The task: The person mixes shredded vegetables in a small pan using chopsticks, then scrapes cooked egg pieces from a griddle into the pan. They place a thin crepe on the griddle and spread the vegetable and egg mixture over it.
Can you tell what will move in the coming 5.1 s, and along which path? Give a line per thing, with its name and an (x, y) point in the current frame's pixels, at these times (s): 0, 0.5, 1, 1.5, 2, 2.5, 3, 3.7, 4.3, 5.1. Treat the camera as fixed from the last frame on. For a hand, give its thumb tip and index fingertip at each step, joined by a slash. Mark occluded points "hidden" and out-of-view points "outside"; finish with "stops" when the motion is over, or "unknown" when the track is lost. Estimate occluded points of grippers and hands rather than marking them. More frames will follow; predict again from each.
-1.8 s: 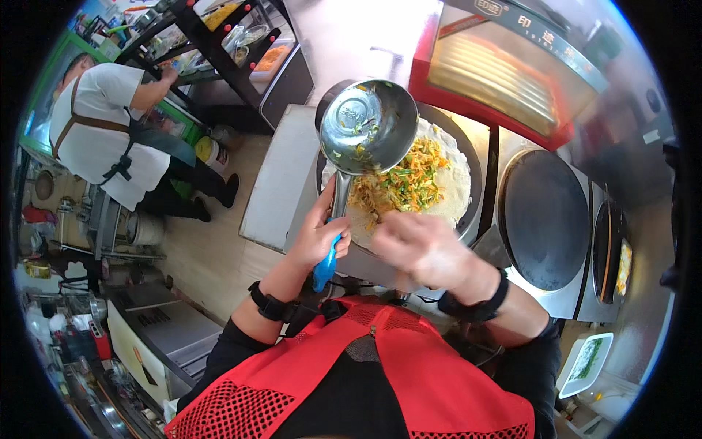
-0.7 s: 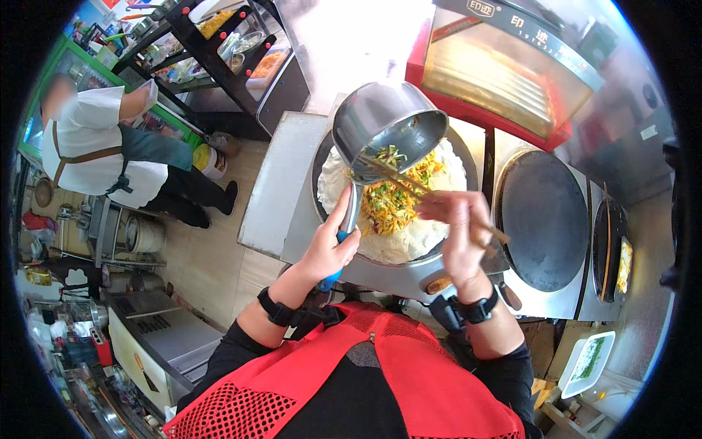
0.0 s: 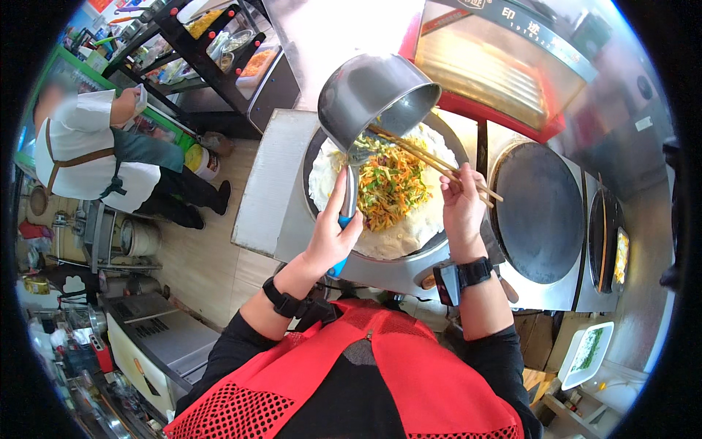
small steel saucepan with blue handle: (375, 108) (358, 114) (250, 131) (268, 152) (284, 147) stops
pair of wooden chopsticks: (435, 164) (429, 186) (474, 209) (434, 162) (418, 185) (427, 181) (433, 178) (471, 168) (476, 192) (434, 177)
shredded vegetable and egg mixture: (392, 183) (389, 183) (384, 181) (382, 176) stops
left hand: (357, 216)/(340, 173) (350, 207)/(334, 160) (248, 183)/(249, 188) (263, 189)/(266, 182) (269, 173)/(279, 178) (241, 181)/(264, 189) (258, 280)/(258, 280) (294, 297)/(291, 293) stops
right hand: (471, 169)/(468, 177) (462, 180)/(459, 188) (493, 205)/(488, 205) (444, 152)/(438, 157) (435, 178)/(433, 181) (435, 170)/(432, 175) (455, 174)/(451, 178) (494, 166)/(489, 169) (495, 190)/(487, 191) (446, 168)/(441, 172)

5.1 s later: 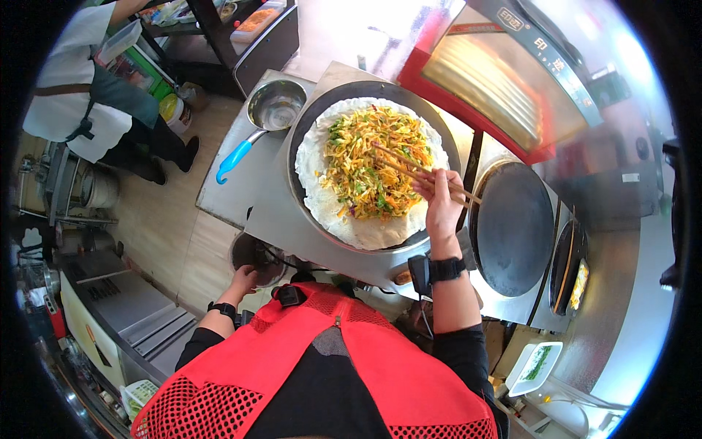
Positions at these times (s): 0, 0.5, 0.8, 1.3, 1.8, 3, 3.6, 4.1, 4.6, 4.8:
pair of wooden chopsticks: (427, 176) (456, 178) (462, 203) (420, 159) (404, 178) (417, 200) (403, 204) (417, 219) (461, 221) (443, 212)
right hand: (441, 170)/(435, 173) (478, 180)/(470, 180) (487, 209)/(480, 208) (442, 157)/(434, 161) (418, 172)/(412, 176) (438, 195)/(428, 196) (430, 203)/(419, 203) (439, 217)/(428, 217) (477, 223)/(467, 218) (468, 216)/(457, 213)

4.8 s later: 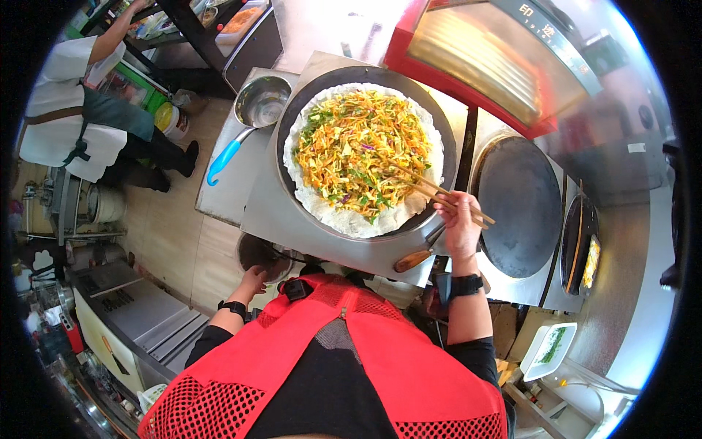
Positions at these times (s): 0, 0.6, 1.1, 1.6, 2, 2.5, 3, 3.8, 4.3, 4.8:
pair of wooden chopsticks: (441, 194) (460, 179) (454, 199) (446, 223) (421, 200) (397, 199) (455, 216) (436, 148) (428, 132) (453, 181)
right hand: (467, 197)/(456, 194) (485, 183)/(474, 181) (484, 212)/(473, 208) (474, 226)/(462, 223) (446, 201)/(434, 200) (427, 193)/(416, 194) (474, 211)/(463, 210) (459, 143)/(447, 145) (451, 128)/(440, 130) (479, 184)/(468, 183)

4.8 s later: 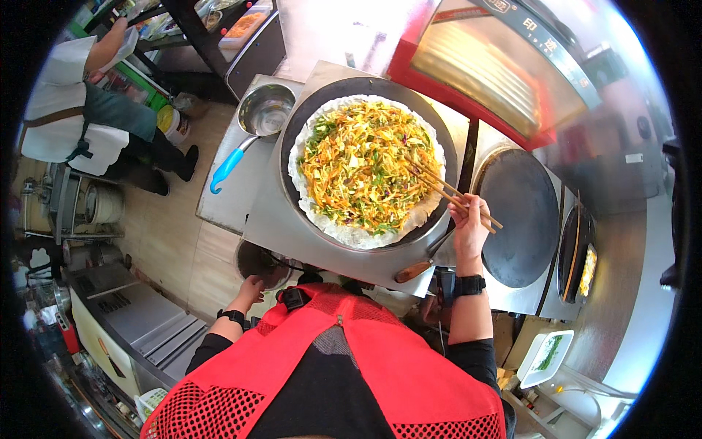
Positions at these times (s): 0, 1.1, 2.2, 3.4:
pair of wooden chopsticks: (453, 194) (458, 198) (412, 155) (395, 156)
right hand: (479, 197)/(468, 196) (484, 208)/(474, 206) (441, 154)/(431, 156) (424, 152)/(413, 154)

